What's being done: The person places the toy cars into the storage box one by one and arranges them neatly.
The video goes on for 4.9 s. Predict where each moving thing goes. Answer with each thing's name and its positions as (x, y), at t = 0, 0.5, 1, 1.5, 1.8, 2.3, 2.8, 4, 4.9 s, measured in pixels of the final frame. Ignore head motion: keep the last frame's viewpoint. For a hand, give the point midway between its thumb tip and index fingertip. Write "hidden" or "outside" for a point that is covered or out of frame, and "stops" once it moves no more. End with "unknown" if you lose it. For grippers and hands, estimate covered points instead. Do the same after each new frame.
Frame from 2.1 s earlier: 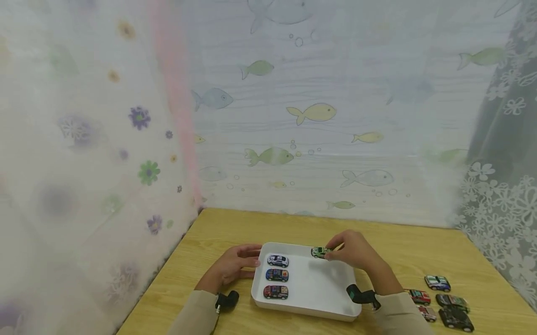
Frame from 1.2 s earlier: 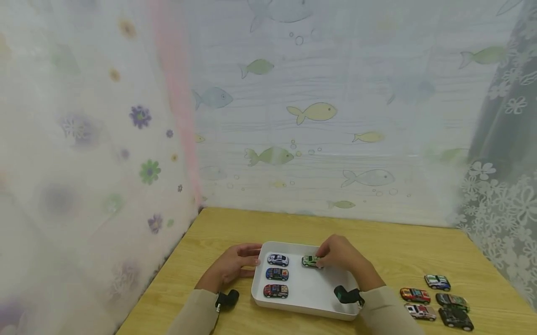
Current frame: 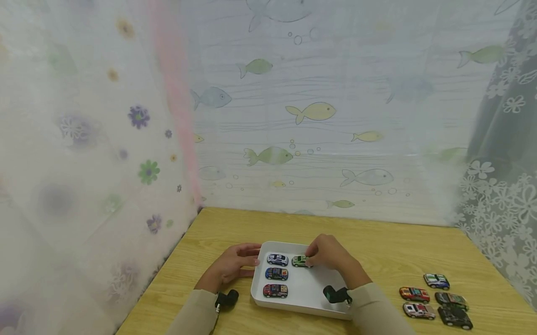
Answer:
red and orange toy car: (415, 295) (415, 295) (415, 295) (415, 295) (415, 295) (415, 295) (415, 295) (407, 293) (387, 276)
right hand: (304, 262) (310, 259) (334, 256) (361, 260) (375, 264) (398, 273) (410, 279) (406, 290) (385, 275)

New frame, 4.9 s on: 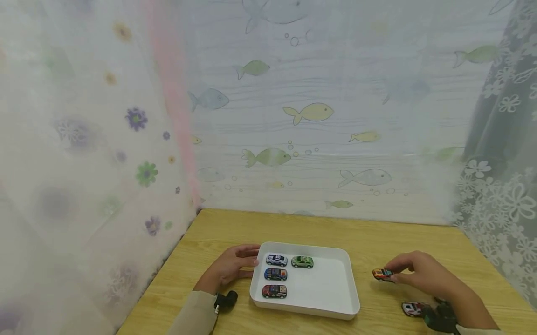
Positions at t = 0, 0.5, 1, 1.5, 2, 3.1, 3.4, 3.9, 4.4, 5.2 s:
red and orange toy car: (385, 275) (360, 262) (343, 257) (331, 256) (314, 265) (303, 274) stops
right hand: (384, 275) (359, 261) (343, 255) (330, 255) (313, 263) (302, 274) (302, 275) (303, 275) (303, 276) (317, 266)

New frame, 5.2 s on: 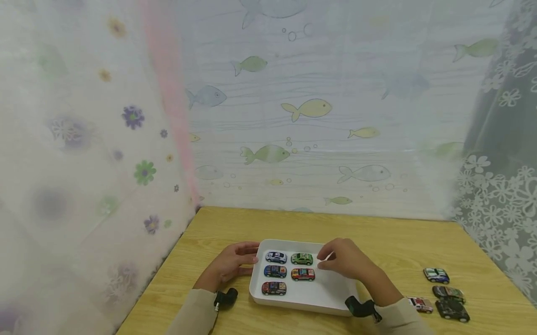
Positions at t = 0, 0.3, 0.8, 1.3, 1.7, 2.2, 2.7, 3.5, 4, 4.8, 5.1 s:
white and red toy car: (420, 305) (420, 305) (420, 305) (420, 305) (415, 304) (416, 305) (411, 301) (383, 276) (360, 264) (327, 250) (320, 253)
right hand: (316, 264) (334, 266) (372, 271) (402, 293) (410, 301) (412, 305) (409, 302) (379, 280) (358, 265) (326, 253) (319, 256)

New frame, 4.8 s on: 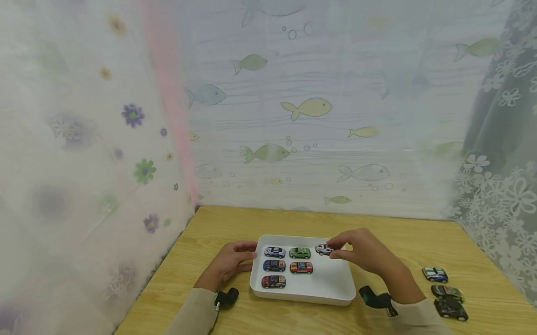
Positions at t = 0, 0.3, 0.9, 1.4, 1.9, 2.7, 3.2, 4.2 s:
white and red toy car: (326, 249) (319, 253) (306, 267) (303, 275) (302, 280) stops
right hand: (326, 252) (318, 255) (305, 267) (301, 275) (300, 281) (300, 285) (300, 279) (348, 259)

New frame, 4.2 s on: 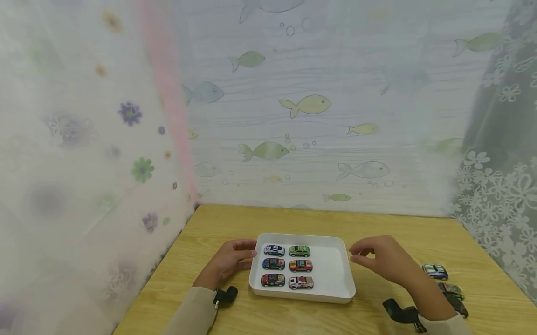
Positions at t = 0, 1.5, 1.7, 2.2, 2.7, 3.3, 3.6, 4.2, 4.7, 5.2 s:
white, green and blue toy car: (435, 272) (435, 272) (435, 271) (429, 270) (421, 269) (412, 268) (408, 267) (399, 265) (395, 264) (385, 261)
right hand: (347, 257) (432, 264) (430, 268) (425, 272) unknown

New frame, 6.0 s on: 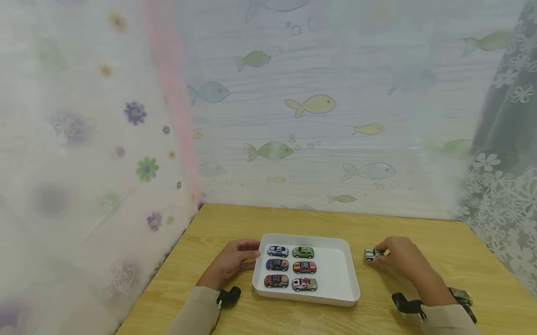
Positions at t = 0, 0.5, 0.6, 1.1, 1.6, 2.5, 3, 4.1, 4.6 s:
white, green and blue toy car: (375, 255) (359, 241) (357, 239) (348, 238) (339, 242) (334, 253) stops
right hand: (371, 258) (356, 243) (353, 241) (345, 240) (336, 244) (332, 252) stops

